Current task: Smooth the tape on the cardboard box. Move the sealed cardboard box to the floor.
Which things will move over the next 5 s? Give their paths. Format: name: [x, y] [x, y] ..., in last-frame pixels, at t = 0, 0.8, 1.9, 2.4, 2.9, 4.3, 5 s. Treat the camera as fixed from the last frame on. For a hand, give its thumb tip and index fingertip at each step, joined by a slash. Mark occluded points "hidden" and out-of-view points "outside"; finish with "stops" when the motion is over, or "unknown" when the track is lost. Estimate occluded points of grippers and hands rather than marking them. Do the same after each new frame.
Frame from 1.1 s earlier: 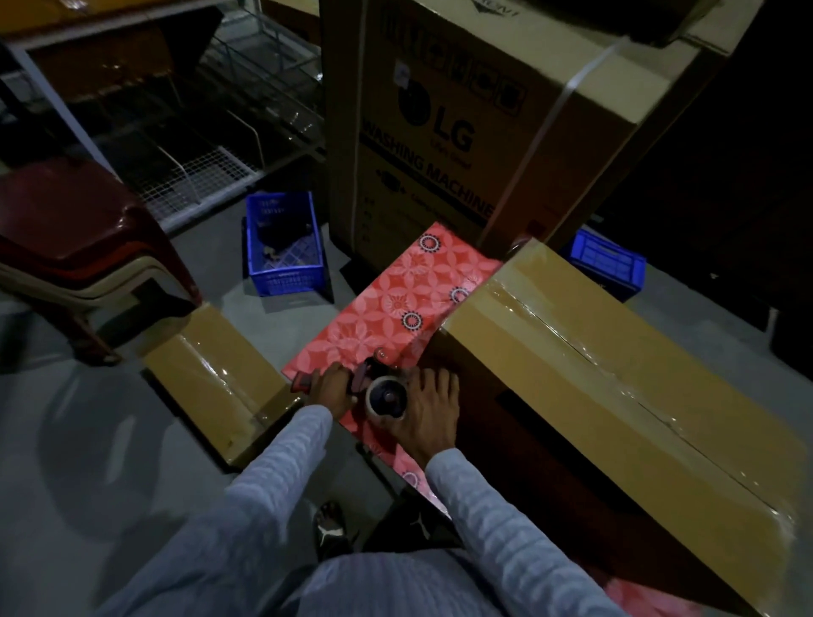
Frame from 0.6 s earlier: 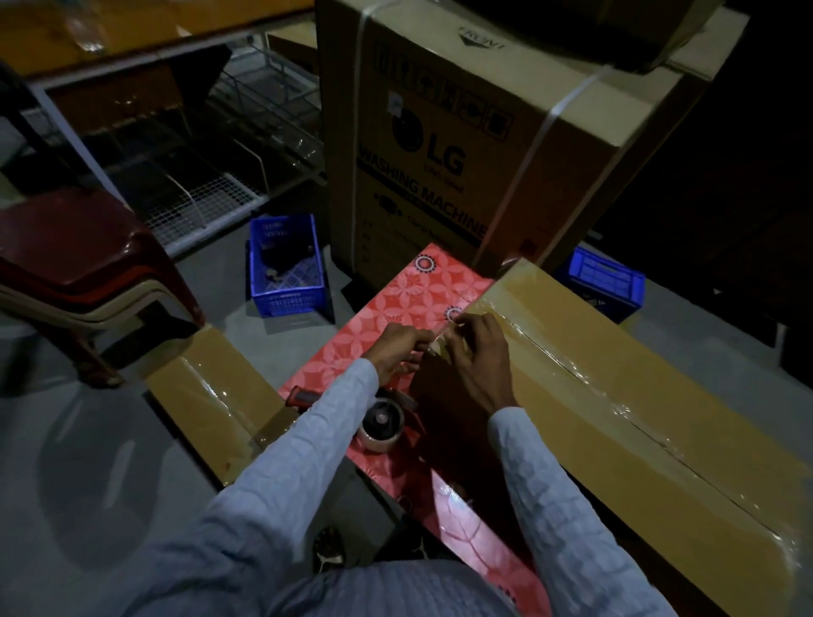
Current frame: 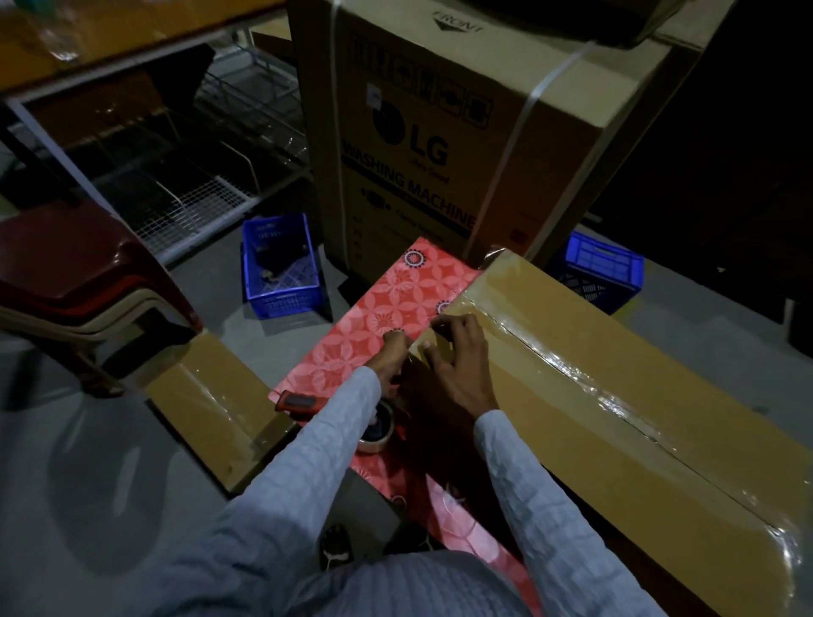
long taped cardboard box: [610, 420] [626, 417] [604, 414] [605, 408] [598, 411] [615, 432] [618, 443]
left hand: [406, 336]/[423, 359] [470, 298]/[469, 284] [500, 247]/[501, 257] [489, 262]/[507, 261] [497, 298]/[492, 268] [619, 372]/[605, 323] [646, 416]/[623, 359]
right hand: [425, 344]/[432, 327] [489, 316]/[475, 323] [501, 315]/[481, 317] [502, 314]/[481, 316] [507, 311]/[493, 313] [671, 411]/[698, 379] [668, 448]/[705, 408]

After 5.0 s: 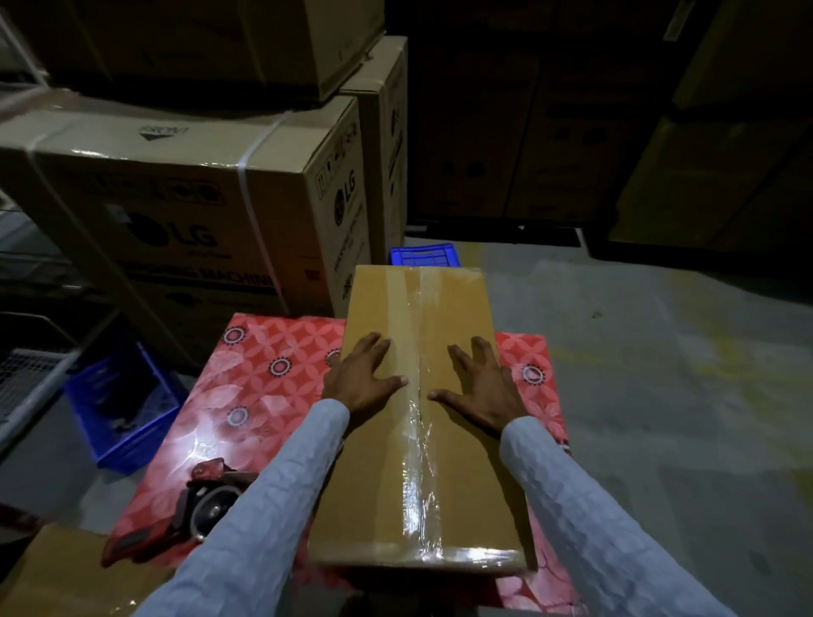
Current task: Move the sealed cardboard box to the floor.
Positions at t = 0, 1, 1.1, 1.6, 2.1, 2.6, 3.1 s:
long taped cardboard box: [419, 407] [127, 434] [64, 464] outside outside outside outside
left hand: [408, 376]/[386, 339] [26, 396]/outside outside outside outside outside outside
right hand: [429, 392]/[454, 346] [62, 394]/[101, 304] outside/[6, 332] outside outside outside [23, 607]/[2, 582]

